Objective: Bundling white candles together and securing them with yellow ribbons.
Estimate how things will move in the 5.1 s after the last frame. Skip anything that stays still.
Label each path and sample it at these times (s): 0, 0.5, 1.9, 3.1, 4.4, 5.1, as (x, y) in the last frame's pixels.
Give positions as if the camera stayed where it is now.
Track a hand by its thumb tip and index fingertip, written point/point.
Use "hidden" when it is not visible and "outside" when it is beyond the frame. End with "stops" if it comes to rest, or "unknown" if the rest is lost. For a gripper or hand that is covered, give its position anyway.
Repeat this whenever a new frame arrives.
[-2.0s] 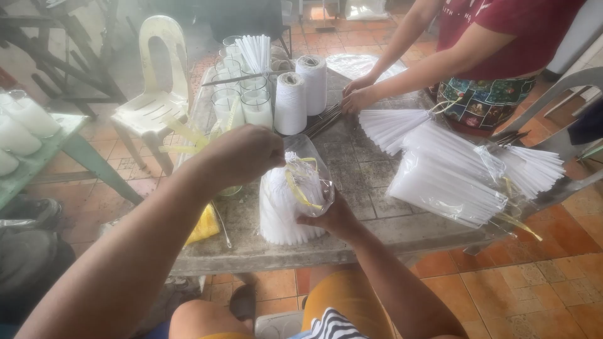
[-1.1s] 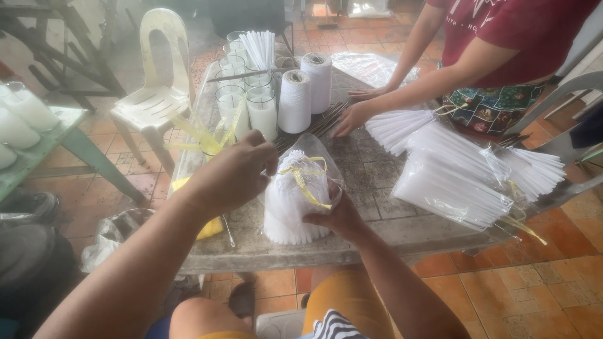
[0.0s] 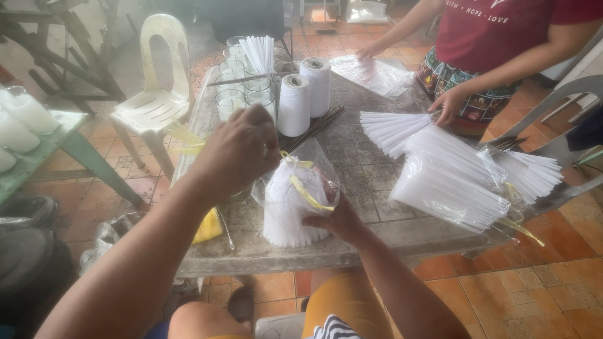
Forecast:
bundle of white candles in clear plastic with yellow tie: (295, 202) (296, 200) (297, 211) (292, 212) (313, 200) (305, 221)
left hand: (277, 154)/(270, 155) (298, 109)/(298, 112) (295, 122)/(299, 117) (284, 125)/(289, 123) (325, 230)/(312, 222) (304, 208)/(298, 206)
right hand: (289, 225)/(309, 182) (321, 234)/(347, 159) (317, 151)/(309, 153) (328, 170)/(323, 140) (294, 160)/(302, 164) (292, 169)/(304, 174)

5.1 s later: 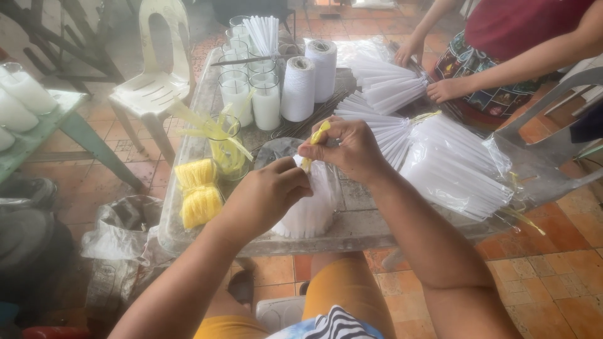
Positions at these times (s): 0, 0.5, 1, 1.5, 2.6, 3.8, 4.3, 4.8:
bundle of white candles in clear plastic with yellow tie: (312, 202) (311, 206) (310, 206) (305, 205) (298, 200) (296, 205) stops
left hand: (311, 189)/(305, 188) (305, 183)/(296, 182) (308, 188)/(307, 185) (301, 186)/(296, 186) (301, 168)/(294, 169) (301, 170)/(292, 170) (296, 171)/(286, 173) (298, 168)/(293, 171)
right hand: (300, 151)/(311, 156) (294, 170)/(304, 164) (290, 154)/(299, 114) (308, 163)/(294, 134) (299, 151)/(299, 144) (305, 191)/(306, 142) (298, 180)/(293, 157) (283, 192)/(281, 161)

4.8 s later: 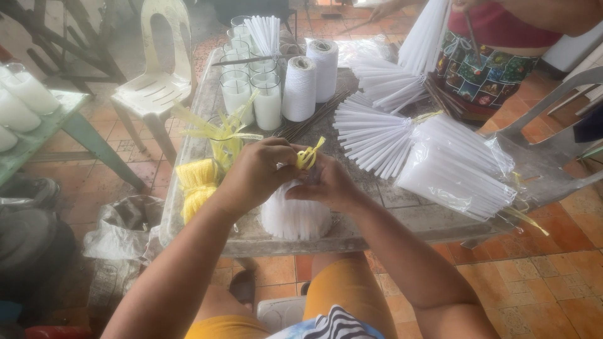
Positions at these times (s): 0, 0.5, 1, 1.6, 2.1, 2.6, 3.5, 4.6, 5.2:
left hand: (299, 169)/(293, 172) (263, 195)/(256, 149) (272, 212)/(271, 158) (277, 182)/(279, 175) (280, 172)/(269, 123) (315, 205)/(309, 161) (317, 185)/(314, 162) (317, 188)/(319, 176) (302, 178)/(306, 178)
right hand: (284, 193)/(282, 162) (279, 192)/(283, 160) (278, 192)/(280, 162) (273, 205)/(272, 161) (273, 177)/(274, 172) (275, 181)/(279, 175) (311, 167)/(312, 166) (306, 171)/(312, 171) (288, 207)/(285, 134)

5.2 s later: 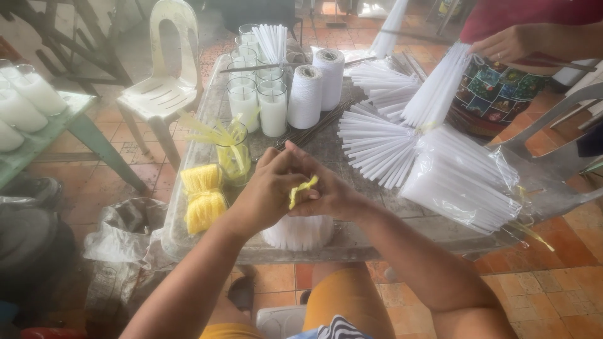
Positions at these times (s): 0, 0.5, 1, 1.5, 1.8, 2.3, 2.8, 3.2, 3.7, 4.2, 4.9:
left hand: (308, 189)/(312, 189) (309, 181)/(305, 187) (271, 174)/(282, 130) (324, 221)/(330, 183) (324, 199)/(318, 196) (327, 199)/(322, 196) (319, 195)/(313, 180) (322, 187)/(312, 176) (343, 169)/(318, 168) (297, 181)/(304, 155) (304, 130)/(298, 137)
right hand: (293, 217)/(292, 145) (280, 211)/(271, 201) (281, 187)/(283, 197) (280, 194)/(303, 189) (279, 188)/(295, 177) (313, 183)/(317, 182) (309, 197)/(300, 142) (278, 208)/(279, 187) (281, 185)/(265, 188) (286, 177)/(281, 191) (284, 181)/(294, 192)

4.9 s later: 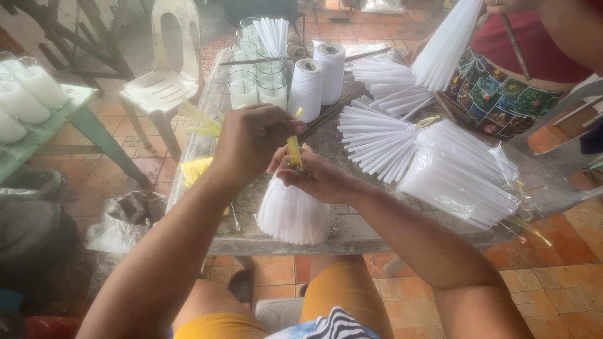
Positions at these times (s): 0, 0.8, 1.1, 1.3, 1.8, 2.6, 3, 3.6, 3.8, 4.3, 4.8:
bundle of white candles in clear plastic with yellow tie: (293, 209) (287, 211) (289, 199) (293, 206) (296, 203) (296, 204) (296, 205) (298, 202) (296, 202) (292, 202) (283, 217)
thin yellow ribbon strip: hidden hidden hidden hidden hidden hidden (279, 170) (280, 177) (273, 187) (261, 187) (258, 134)
left hand: (300, 121)/(294, 129) (302, 136)/(300, 137) (181, 88)/(181, 90) (163, 96)/(163, 101) (248, 140)/(249, 138) (247, 144)/(245, 143) (279, 165)/(274, 159) (277, 191)/(275, 172) (270, 215)/(273, 216) (239, 208)/(244, 200) (234, 150)/(236, 149)
right hand: (280, 172)/(290, 184) (277, 169)/(293, 188) (288, 156)/(303, 179) (290, 165)/(285, 178) (288, 160)/(305, 186) (290, 156)/(307, 180) (293, 155)/(304, 176) (290, 149)/(303, 174) (291, 148)/(304, 173) (289, 151)/(305, 175) (272, 188)/(285, 194)

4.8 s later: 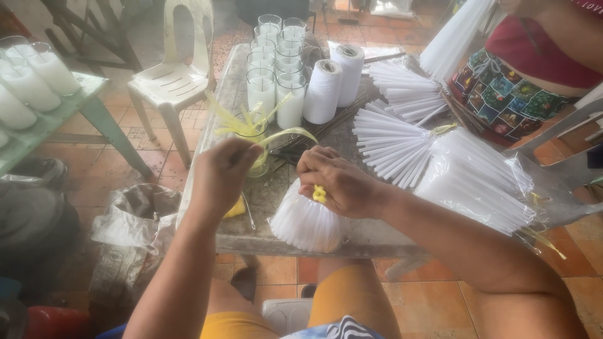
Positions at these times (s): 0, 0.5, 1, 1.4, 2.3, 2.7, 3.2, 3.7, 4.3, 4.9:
bundle of white candles in clear plastic with yellow tie: (307, 218) (307, 210) (308, 208) (309, 208) (306, 217) (308, 216) (308, 211) (309, 213) (310, 210) (305, 206)
thin yellow ribbon strip: (285, 133) (292, 145) (298, 155) (287, 158) (348, 167) (376, 171) (335, 168) (297, 165) (306, 204) (336, 191)
left hand: (260, 148)/(260, 147) (296, 157)/(302, 155) (290, 160)/(295, 156) (272, 163)/(276, 164) (221, 67)/(240, 60) (301, 152)/(310, 147) (299, 158)/(304, 152) (295, 160)/(296, 161) (301, 226)/(300, 233) (353, 211)/(355, 209)
right hand: (298, 188)/(309, 195) (298, 172)/(309, 174) (299, 166)/(309, 167) (298, 168)/(306, 170) (295, 193)/(306, 190) (291, 184)/(304, 178) (302, 175)/(305, 173) (297, 173)/(310, 176) (295, 170)/(304, 174) (297, 167)/(321, 173)

